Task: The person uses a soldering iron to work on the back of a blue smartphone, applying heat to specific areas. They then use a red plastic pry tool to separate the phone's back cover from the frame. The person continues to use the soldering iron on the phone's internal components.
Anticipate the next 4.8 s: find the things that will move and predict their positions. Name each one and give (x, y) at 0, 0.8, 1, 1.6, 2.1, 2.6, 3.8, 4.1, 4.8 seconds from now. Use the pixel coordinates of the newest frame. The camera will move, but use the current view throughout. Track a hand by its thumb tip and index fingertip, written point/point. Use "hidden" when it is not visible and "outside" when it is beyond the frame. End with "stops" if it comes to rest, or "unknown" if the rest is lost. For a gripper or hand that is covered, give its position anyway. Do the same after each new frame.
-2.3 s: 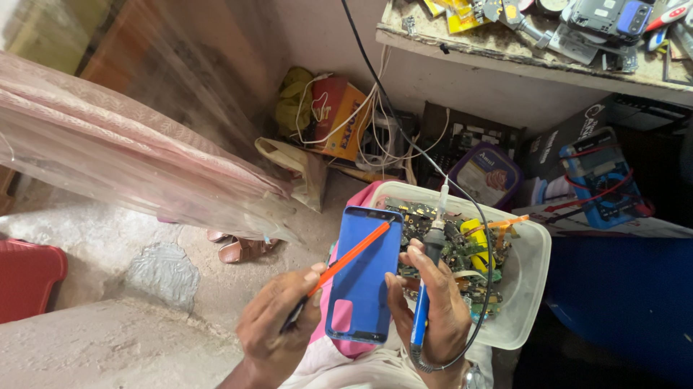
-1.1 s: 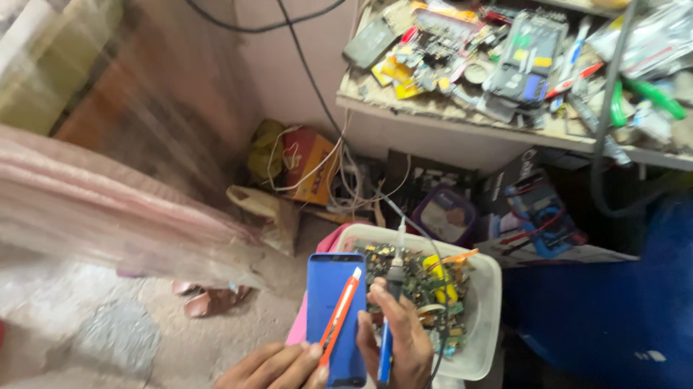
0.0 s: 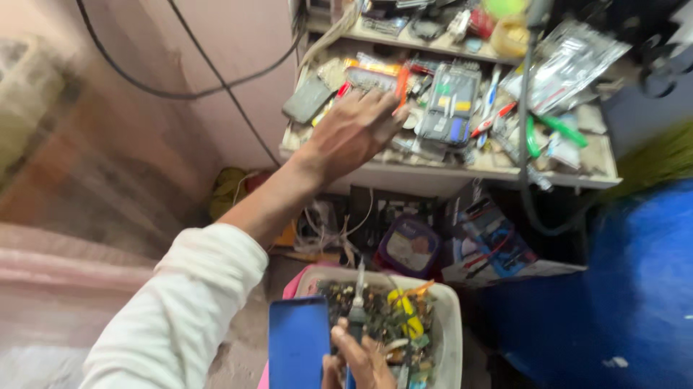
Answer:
blue soldering iron: (355, 340) (350, 356) (349, 354) (348, 344) (350, 345) (349, 345) (337, 360) stops
orange-red utility knife: (403, 86) (378, 121) stops
blue solder wire spool: hidden hidden (266, 70) (262, 140) (270, 148) hidden (197, 242) (212, 307) (261, 365)
small circuit board: (303, 147) (303, 147) (303, 147) (303, 147) (303, 147) (295, 146) (228, 214) (251, 274) (291, 333)
left hand: (391, 119)/(406, 100) (331, 46)/(316, 36) (264, 31)/(278, 49) (290, 148)/(277, 133) (292, 159)/(285, 136) (310, 158)/(292, 141) (239, 225)/(202, 225) (256, 286)/(224, 283) (297, 347)/(266, 330)
right hand: (329, 354)/(341, 330) (322, 367)/(335, 338) (320, 363)/(334, 338) (317, 360)/(331, 334) (320, 360)/(334, 334) (319, 362)/(333, 336) (310, 370)/(320, 340) stops

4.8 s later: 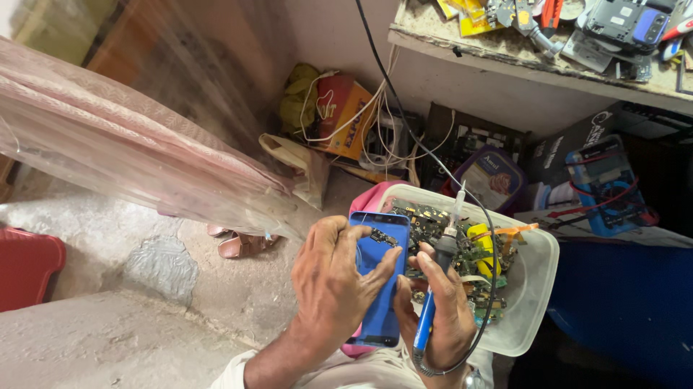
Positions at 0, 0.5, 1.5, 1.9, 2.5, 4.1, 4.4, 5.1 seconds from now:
blue solder wire spool: (355, 259) (354, 260) hidden hidden hidden hidden outside hidden
small circuit board: (382, 237) (381, 238) (382, 239) (380, 237) (440, 22) (434, 22) stops
left hand: (394, 251)/(365, 227) (392, 253)/(364, 229) (392, 253)/(363, 230) (394, 249)/(363, 226) (460, 24)/outside outside outside (364, 261)/(353, 213)

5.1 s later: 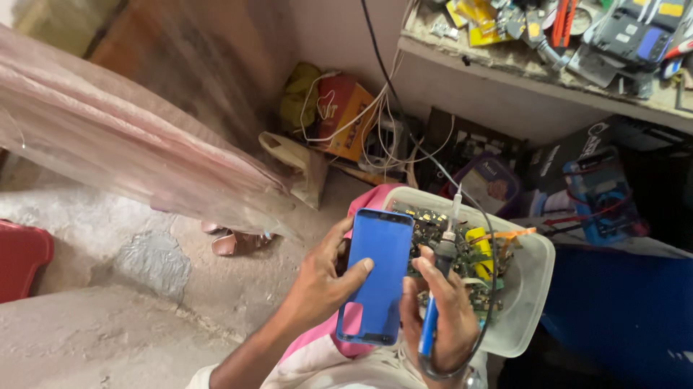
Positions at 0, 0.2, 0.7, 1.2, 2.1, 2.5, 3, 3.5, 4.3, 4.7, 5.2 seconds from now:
blue phone back cover: (376, 277) (375, 282) (372, 299) (386, 302) (391, 275) (390, 277) (388, 276) (388, 276) (395, 280) stops
blue soldering iron: (440, 279) (460, 304) (452, 316) (463, 311) (415, 322) (408, 319) (402, 320) (403, 320) (420, 318) (413, 317) (447, 316)
left hand: (369, 266)/(358, 218) (367, 268)/(350, 208) (361, 279)/(346, 220) (352, 278)/(332, 251) (342, 288)/(330, 232) (338, 291)/(329, 235) (336, 290)/(329, 236) (336, 290)/(330, 236) (346, 287)/(347, 238) (344, 288)/(344, 236) (350, 286)/(349, 243)
right hand: (411, 283)/(429, 262) (439, 313)/(470, 278) (438, 304)/(451, 283) (455, 306)/(466, 287) (392, 310)/(401, 290) (387, 312)/(395, 289) (381, 315)/(388, 292) (384, 315)/(391, 293) (401, 316)/(409, 291) (394, 314)/(401, 291) (437, 319)/(450, 293)

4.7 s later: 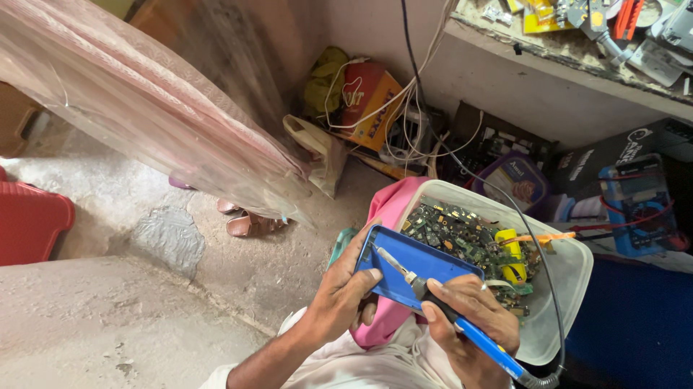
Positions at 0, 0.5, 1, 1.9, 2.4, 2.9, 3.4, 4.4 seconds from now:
blue phone back cover: (419, 273) (416, 275) (407, 268) (414, 282) stops
blue soldering iron: (446, 310) (484, 312) (535, 311) (496, 321) (527, 324) (555, 309) (563, 320) (484, 332)
blue solder wire spool: hidden outside outside outside outside outside (522, 71) (376, 380)
left hand: (373, 275)/(375, 223) (378, 274)/(378, 230) (383, 280)/(388, 231) (393, 273)/(404, 221) (386, 210)/(386, 155) outside outside (424, 368)/(428, 357)
right hand: (425, 306)/(436, 282) (472, 314)/(488, 289) (513, 329)/(539, 306) (444, 326)/(486, 296) (483, 325)/(511, 308) (508, 322)/(538, 301) (516, 325)/(549, 303) (438, 347)/(467, 323)

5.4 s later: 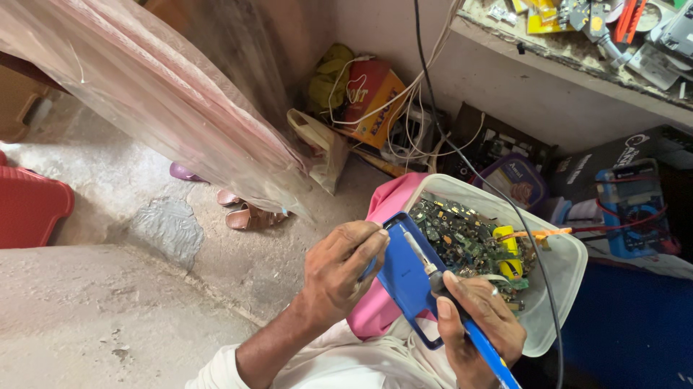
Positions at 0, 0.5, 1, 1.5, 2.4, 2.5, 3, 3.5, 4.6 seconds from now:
blue soldering iron: (456, 307) (448, 304) (458, 300) (453, 299) (455, 294) (455, 294) (459, 296) (483, 303) (461, 294)
blue solder wire spool: (368, 268) (371, 266) (369, 263) (367, 263) (371, 264) (370, 264) (366, 261) (366, 258) (365, 252)
right hand: (442, 297)/(452, 273) (428, 291)/(440, 268) (443, 291)/(453, 268) (437, 288)/(447, 268) (442, 285)/(449, 265) (444, 285)/(451, 267) (449, 288)/(457, 268) (474, 293)/(477, 275) (446, 282)/(455, 263)

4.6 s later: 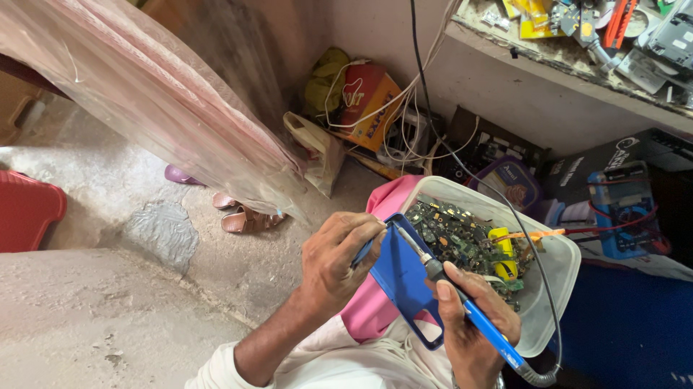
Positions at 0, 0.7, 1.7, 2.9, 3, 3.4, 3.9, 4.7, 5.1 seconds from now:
right hand: (442, 283)/(450, 264) (442, 281)/(450, 264) (441, 283)/(447, 264) (441, 283)/(449, 263) (440, 282)/(448, 263) (440, 282)/(448, 262) (443, 284)/(451, 264) (446, 281)/(451, 262) (460, 278)/(458, 262)

